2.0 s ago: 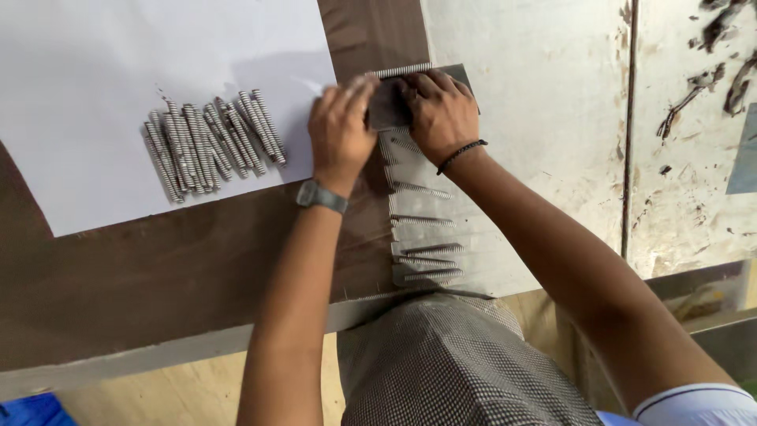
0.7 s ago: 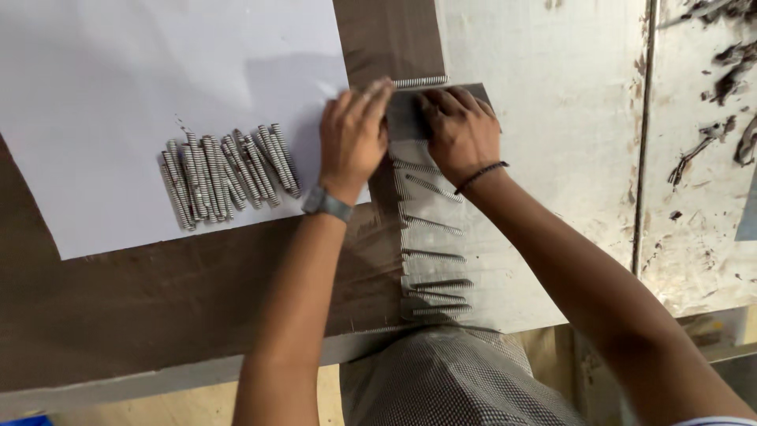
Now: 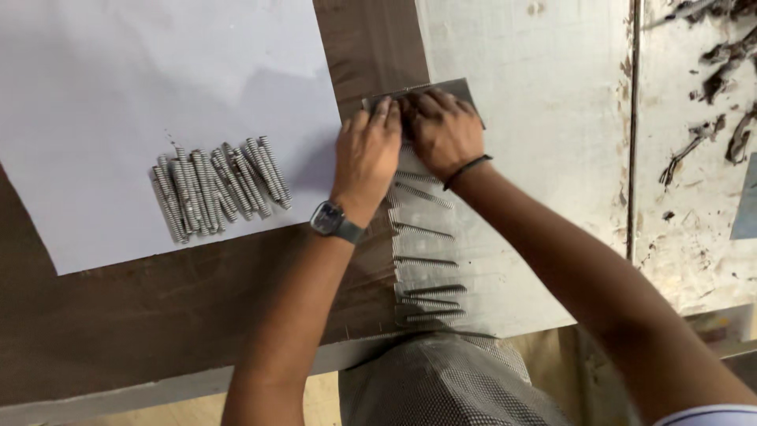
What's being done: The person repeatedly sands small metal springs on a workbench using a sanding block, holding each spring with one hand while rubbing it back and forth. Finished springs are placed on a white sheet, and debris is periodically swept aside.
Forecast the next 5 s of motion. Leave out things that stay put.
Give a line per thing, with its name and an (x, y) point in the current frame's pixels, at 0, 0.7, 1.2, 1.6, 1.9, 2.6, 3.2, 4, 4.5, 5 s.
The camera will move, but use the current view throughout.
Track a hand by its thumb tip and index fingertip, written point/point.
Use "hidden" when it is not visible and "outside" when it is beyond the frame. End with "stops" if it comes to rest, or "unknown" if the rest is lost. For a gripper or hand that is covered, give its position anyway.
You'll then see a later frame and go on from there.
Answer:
dark metal scraper: (423, 109) (433, 102) (414, 79) (419, 60) (443, 73) (405, 21) (445, 16) outside outside outside
left hand: (395, 129)/(396, 102) (388, 66)/(389, 47) (384, 94)/(387, 72) (362, 65)/(370, 29) (381, 43)/(389, 25) (362, 43)/(370, 15) (404, 46)/(400, 4) outside (372, 7)/outside outside
right hand: (415, 118)/(408, 100) (431, 94)/(419, 82) (406, 90)/(399, 70) (410, 60)/(397, 44) (441, 63)/(429, 52) (399, 33)/(387, 13) (448, 13)/(435, 2) outside outside outside

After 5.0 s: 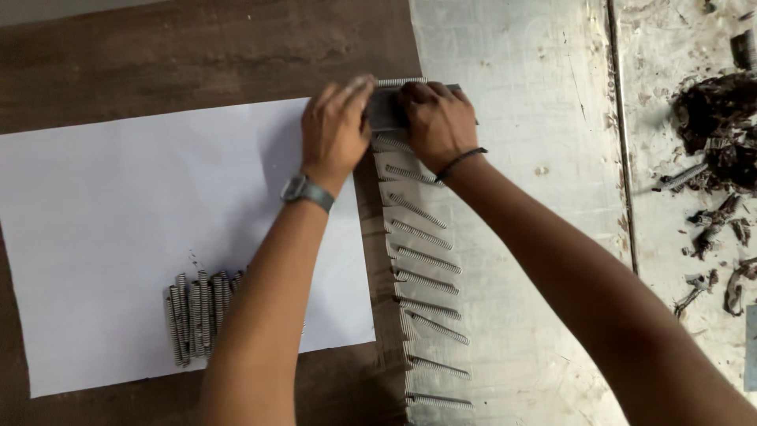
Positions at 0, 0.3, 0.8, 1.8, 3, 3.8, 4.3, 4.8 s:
dark metal scraper: (414, 109) (434, 117) (410, 101) (441, 86) (439, 31) hidden hidden hidden
left hand: (363, 110)/(376, 81) (390, 85)/(395, 71) (377, 111)/(380, 94) (407, 105)/(400, 68) (385, 39)/(383, 18) unknown
right hand: (403, 112)/(398, 95) (443, 108)/(429, 100) (398, 112)/(393, 97) (445, 82)/(437, 71) (452, 33)/(439, 32) unknown

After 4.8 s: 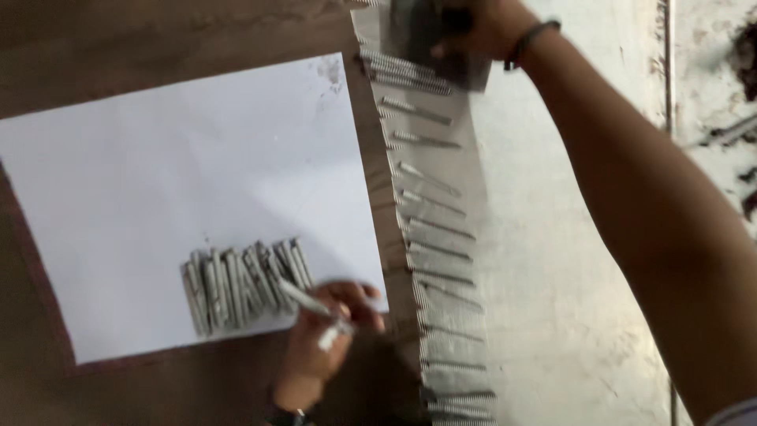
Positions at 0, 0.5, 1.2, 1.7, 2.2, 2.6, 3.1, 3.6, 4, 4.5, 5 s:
dark metal scraper: hidden (453, 265) (470, 357) (395, 387) (428, 361) (470, 365) (494, 378) (516, 374) (543, 371) (549, 360) (530, 379)
pile of striped spring-like rolls: (246, 285) (246, 285) (246, 285) (246, 285) (246, 285) (246, 285) (246, 285) (246, 285) (246, 285) (246, 285) (268, 257)
bunch of striped spring-like rolls: hidden (425, 280) (440, 363) (356, 353) (236, 286) (288, 214) (276, 249) (276, 249) (276, 249) (276, 249) (290, 239)
striped spring-like roll: hidden hidden hidden hidden (322, 353) (322, 353) (333, 349) (222, 283) hidden hidden hidden
left hand: (339, 305)/(353, 296) (399, 402)/(411, 389) (404, 357)/(408, 347) (360, 354)/(346, 321) (253, 284)/(249, 263) (306, 220)/(277, 206) (337, 341)/(342, 328) (224, 254)/(215, 238) (145, 261)/(88, 267) (118, 232)/(80, 232) (107, 212)/(86, 215)

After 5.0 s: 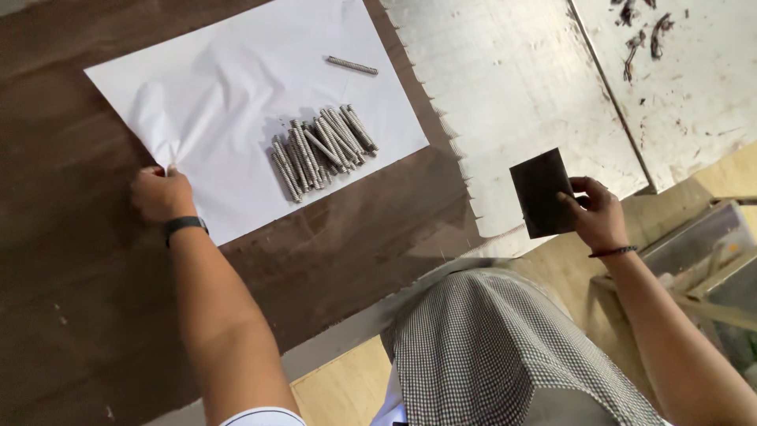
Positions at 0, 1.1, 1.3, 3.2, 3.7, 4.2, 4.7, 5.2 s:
dark metal scraper: (544, 193) (529, 233) (510, 244) outside outside outside (602, 23) (625, 178)
pile of striped spring-like rolls: (323, 150) (255, 176) stops
bunch of striped spring-like rolls: (332, 143) (264, 170) stops
left hand: (176, 160)/(156, 169) (394, 239)/(390, 223) (481, 277)/(457, 241) outside unknown
right hand: (562, 196)/(565, 186) (506, 238)/(492, 226) (486, 275)/(476, 249) outside unknown

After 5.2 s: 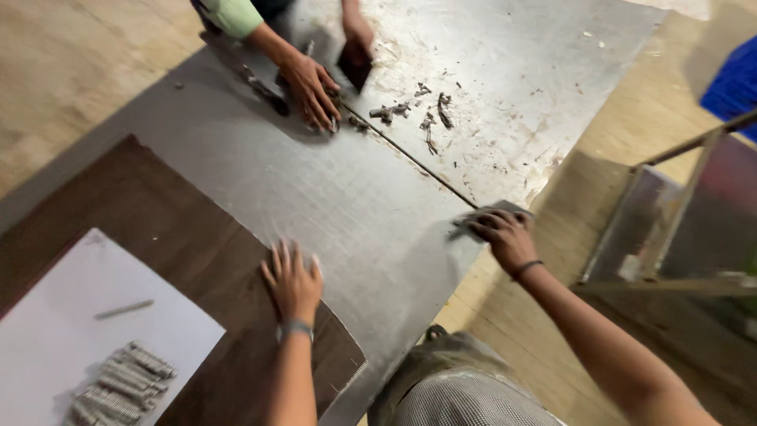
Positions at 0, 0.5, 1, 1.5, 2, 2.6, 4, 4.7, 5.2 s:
dark metal scraper: (491, 221) (396, 206) (391, 210) (470, 235) (448, 248) (433, 231) (483, 260) (444, 253) (426, 244)
left hand: (312, 246)/(292, 229) (327, 343)/(299, 331) (337, 309)/(296, 302) (234, 212)/(197, 205) (242, 193)/(200, 183) (326, 302)/(290, 291) unknown
right hand: (492, 233)/(471, 222) (390, 218)/(377, 221) (385, 205)/(392, 182) (459, 232)/(472, 198) (447, 260)/(436, 239) (429, 242)/(419, 226) (475, 280)/(472, 251) (448, 276)/(440, 245) (425, 260)/(420, 234)

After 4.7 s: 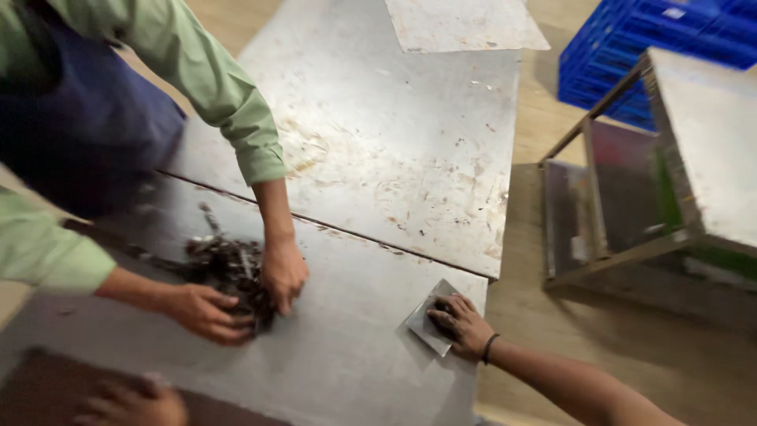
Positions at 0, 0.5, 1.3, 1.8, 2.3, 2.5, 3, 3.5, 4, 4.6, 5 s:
dark metal scraper: (438, 317) (417, 315) (419, 319) (422, 368) (426, 419) outside outside outside outside (392, 347) (409, 424)
left hand: (144, 363)/(92, 372) outside outside outside outside outside outside outside outside outside outside
right hand: (451, 339)/(431, 311) (422, 331)/(407, 308) (417, 332)/(405, 317) (430, 379)/(412, 361) (429, 417)/(414, 417) outside outside outside outside (393, 354)/(390, 314) (410, 407)/(406, 411)

